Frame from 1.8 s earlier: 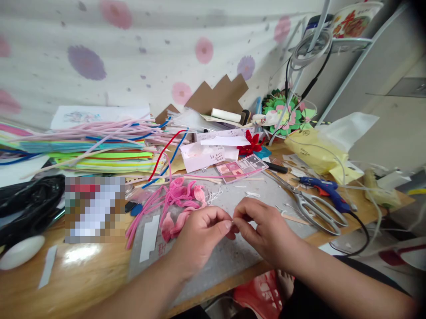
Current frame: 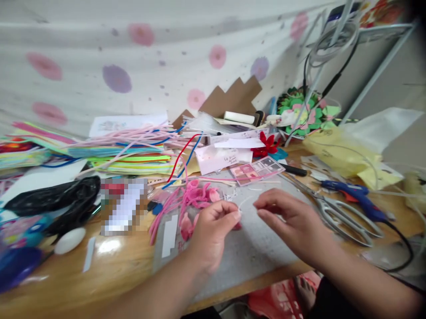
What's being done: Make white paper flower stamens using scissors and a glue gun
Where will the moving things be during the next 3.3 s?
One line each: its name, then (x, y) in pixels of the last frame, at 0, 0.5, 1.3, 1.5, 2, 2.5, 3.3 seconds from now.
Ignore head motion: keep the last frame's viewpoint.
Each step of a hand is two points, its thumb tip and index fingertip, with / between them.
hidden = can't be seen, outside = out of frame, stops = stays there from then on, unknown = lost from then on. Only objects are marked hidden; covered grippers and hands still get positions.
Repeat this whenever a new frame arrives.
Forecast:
thin white paper strip: (242, 205) (239, 202) (242, 212) (242, 211) (242, 213) (243, 214) (245, 215)
left hand: (240, 213)/(239, 216) (241, 211)/(240, 215) (244, 215)/(239, 217) (243, 215)/(238, 217) (245, 218)/(241, 221) stops
right hand: (259, 209)/(255, 207) (261, 211)/(253, 212) (251, 227)/(239, 225) (251, 228)/(237, 225) (255, 232)/(238, 226) (255, 228)/(243, 225) (252, 225)/(246, 229)

